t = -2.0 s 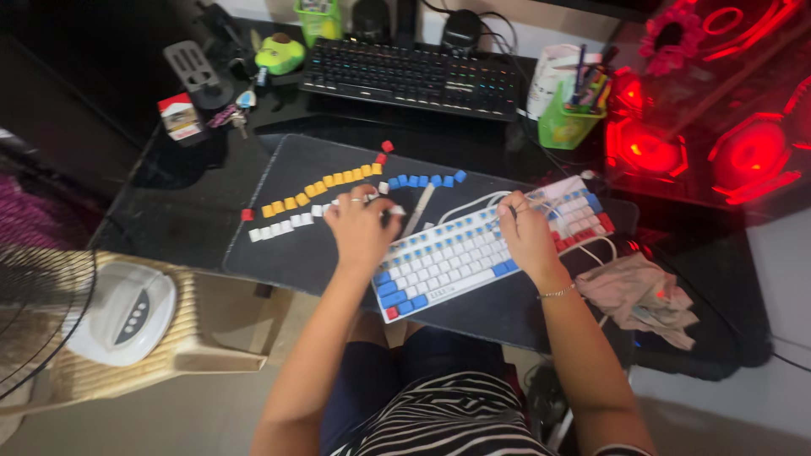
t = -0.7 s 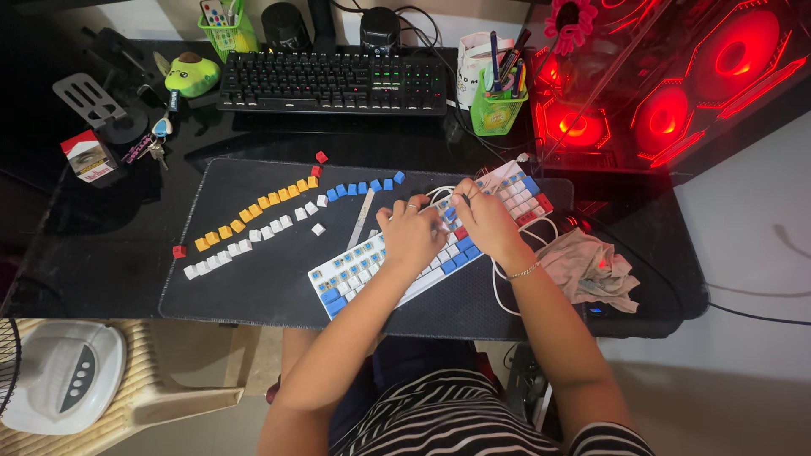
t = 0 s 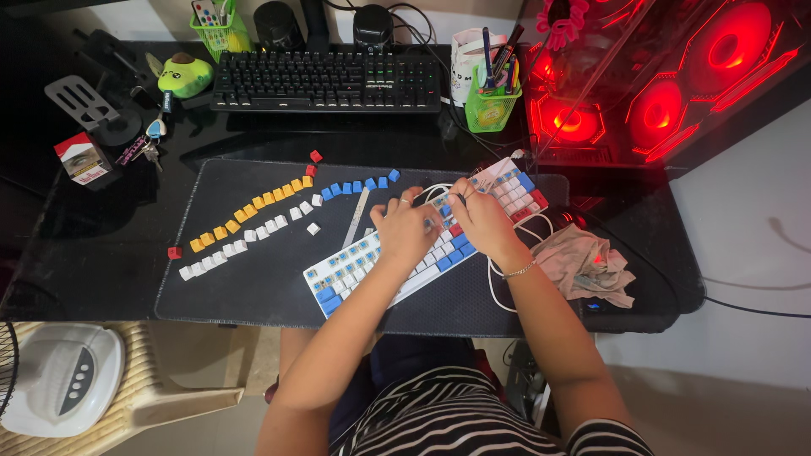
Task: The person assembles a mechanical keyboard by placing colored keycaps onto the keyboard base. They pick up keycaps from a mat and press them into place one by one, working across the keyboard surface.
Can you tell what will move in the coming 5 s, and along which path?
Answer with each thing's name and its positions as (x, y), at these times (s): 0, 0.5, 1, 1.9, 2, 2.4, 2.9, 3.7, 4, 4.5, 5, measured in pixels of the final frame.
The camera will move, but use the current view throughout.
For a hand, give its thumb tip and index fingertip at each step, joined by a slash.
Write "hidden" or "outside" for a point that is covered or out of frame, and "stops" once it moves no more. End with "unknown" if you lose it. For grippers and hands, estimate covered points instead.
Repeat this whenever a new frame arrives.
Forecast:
wire keycap puller: (461, 199) (448, 198) (453, 212) (438, 211) (444, 211) (467, 205) (487, 200) (460, 199) (468, 219) (445, 201) (354, 221)
white keycap: (313, 228) (313, 228) (313, 228) (321, 228) (317, 231) (408, 223) (458, 212) hidden hidden hidden hidden
left hand: (435, 231)/(437, 226) (428, 244)/(439, 230) (433, 241)/(436, 227) (317, 232)/(309, 231) (321, 233)/(308, 232) (408, 232)/(403, 225) (445, 225)/(441, 224) (445, 233)/(444, 229) (449, 238)/(449, 228) (368, 234)/(367, 220) (195, 271)/(181, 256)
right hand: (450, 198)/(454, 199) (436, 203)/(441, 204) (443, 213)/(446, 207) (423, 211)/(425, 216) (430, 211)/(431, 216) (455, 202)/(456, 205) (476, 199)/(477, 201) (448, 200)/(455, 199) (457, 217)/(461, 214) (435, 199)/(438, 198) (340, 224)/(343, 224)

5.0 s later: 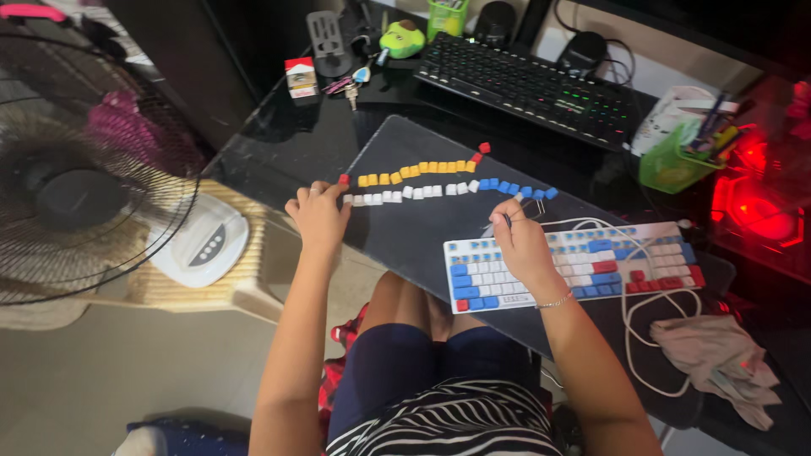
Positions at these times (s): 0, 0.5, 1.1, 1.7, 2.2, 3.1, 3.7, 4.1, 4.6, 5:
wire keycap puller: (508, 219) (506, 226) (482, 250) (473, 249) (471, 252) (472, 265) (498, 256) (493, 258) (481, 258) (469, 255)
white keycap: (348, 199) (394, 219) (456, 265) (454, 266) hidden hidden (456, 269) (452, 267) (456, 268) hidden
left hand: (350, 205)/(346, 187) (393, 226)/(386, 217) (454, 273)/(452, 267) (447, 275)/(448, 268) (448, 275)/(448, 269) (438, 287)/(453, 271) (449, 278)/(451, 268) (449, 276)/(448, 268) stops
right hand: (495, 217)/(495, 218) (491, 224)/(491, 226) (470, 246)/(471, 246) (461, 247)/(462, 246) (457, 252)/(460, 252) (459, 263)/(463, 261) (484, 251)/(482, 256) (479, 253)/(478, 257) (469, 255)/(470, 256) (457, 253)/(460, 252)

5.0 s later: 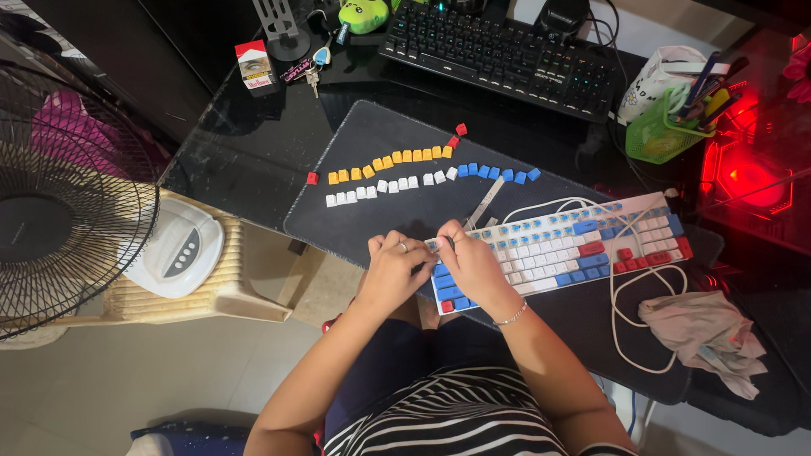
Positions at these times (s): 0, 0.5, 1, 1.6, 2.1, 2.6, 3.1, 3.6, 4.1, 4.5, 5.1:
wire keycap puller: (451, 241) (457, 257) (464, 239) (484, 237) (480, 248) (463, 245) (465, 259) (475, 242) (510, 242) (513, 251) (474, 242)
white keycap: (331, 200) (331, 200) (331, 200) (421, 244) (454, 257) hidden hidden hidden hidden hidden hidden
white keycap: (341, 198) (341, 198) (341, 198) (341, 198) (341, 198) (341, 198) (341, 198) (341, 198) (436, 243) (469, 254) hidden
left hand: (429, 269)/(430, 261) (425, 280)/(434, 264) (340, 205)/(334, 187) (424, 255)/(422, 242) (445, 265)/(446, 258) (436, 273)/(442, 263) (440, 280)/(443, 265) (344, 202)/(338, 182) (431, 248)/(431, 241) (463, 262)/(461, 256) (448, 275)/(456, 261)
right hand: (438, 239)/(442, 237) (447, 252)/(448, 250) (450, 237)/(450, 239) (470, 233)/(469, 235) (467, 243)/(469, 244) (451, 242)/(454, 241) (454, 256)/(457, 253) (462, 237)/(461, 239) (496, 235)/(494, 238) (500, 243)/(499, 246) (462, 240)/(467, 239)

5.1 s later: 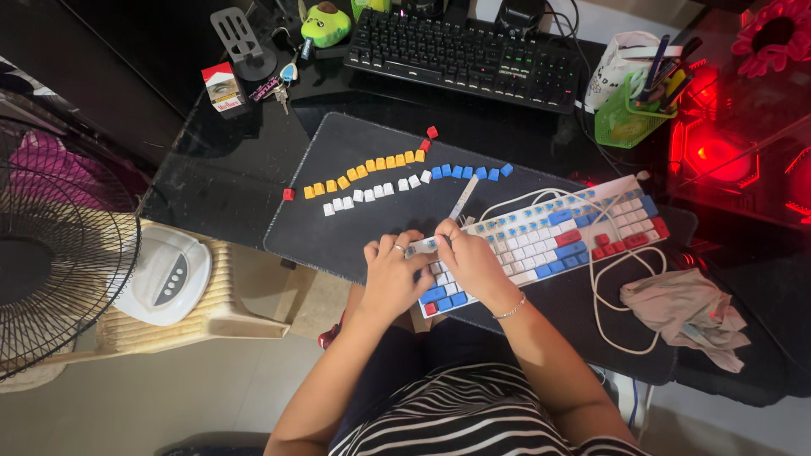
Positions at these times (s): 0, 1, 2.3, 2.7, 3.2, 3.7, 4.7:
wire keycap puller: (449, 239) (473, 239) (469, 238) (463, 244) (486, 236) (481, 237) (476, 230)
white keycap: (328, 209) (331, 205) (447, 250) hidden hidden hidden hidden
white keycap: (337, 204) (337, 204) (337, 204) (337, 204) (337, 204) (339, 202) (454, 246)
left hand: (425, 275)/(432, 261) (338, 218)/(330, 196) (446, 257)/(446, 252) (440, 262)/(445, 249) (392, 246)/(401, 233) (339, 205)/(335, 195) (450, 259)/(454, 250)
right hand: (436, 239)/(441, 237) (459, 234)/(459, 235) (456, 235)/(460, 235) (452, 239)/(456, 236) (473, 230)/(472, 237) (468, 231)/(466, 236) (464, 226)/(466, 226)

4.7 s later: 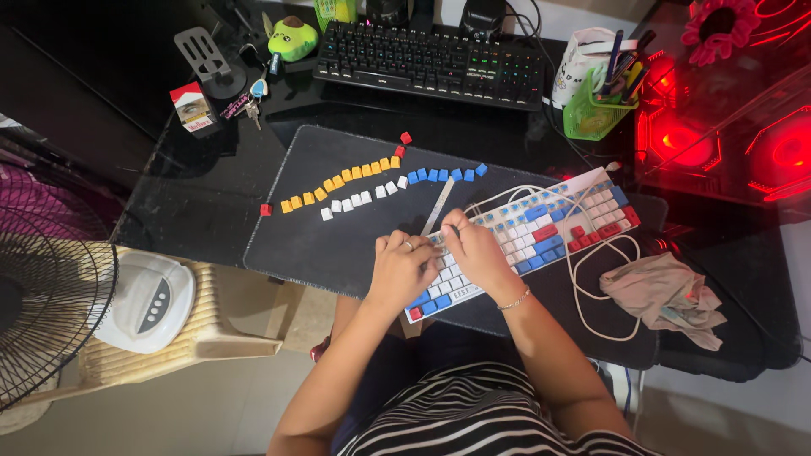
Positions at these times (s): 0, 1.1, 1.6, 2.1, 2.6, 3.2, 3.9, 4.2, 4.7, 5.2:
wire keycap puller: (456, 231) (472, 227) (483, 233) (494, 234) (471, 229) (470, 251) (469, 232) (492, 231) (493, 230) (467, 217)
white keycap: (327, 214) (340, 203) (366, 226) (458, 245) hidden hidden hidden hidden hidden hidden
white keycap: (336, 205) (336, 205) (336, 205) (336, 205) (336, 205) (336, 205) (340, 202) (414, 225) (467, 242) hidden
left hand: (433, 261)/(436, 252) (344, 222)/(344, 211) (368, 232)/(365, 220) (458, 253)/(455, 247) (450, 257)/(454, 248) (441, 267)/(449, 249) (341, 207)/(340, 189) (414, 234)/(412, 224) (462, 252)/(461, 247) (458, 248)/(457, 244)
right hand: (444, 227)/(447, 227) (460, 224)/(460, 226) (469, 226)/(469, 228) (480, 228)/(481, 230) (459, 227)/(462, 228) (459, 248)/(461, 245) (457, 227)/(456, 229) (478, 226)/(477, 228) (481, 225)/(485, 225) (458, 218)/(463, 217)

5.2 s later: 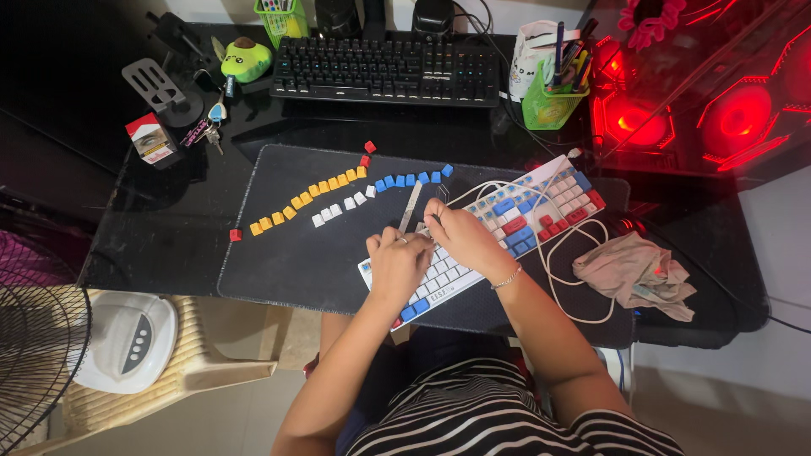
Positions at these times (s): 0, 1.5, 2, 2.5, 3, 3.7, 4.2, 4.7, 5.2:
wire keycap puller: (436, 218) (472, 224) (469, 226) (452, 215) (448, 217) (467, 217) (478, 213) (475, 218) (472, 219)
white keycap: (318, 220) (421, 241) (444, 237) hidden hidden hidden hidden hidden hidden
right hand: (427, 220)/(432, 219) (458, 220)/(459, 222) (457, 222)/(459, 220) (440, 215)/(444, 217) (437, 220)/(442, 218) (456, 216)/(458, 219) (465, 209)/(465, 214) (463, 214)/(462, 220) (459, 215)/(459, 221)

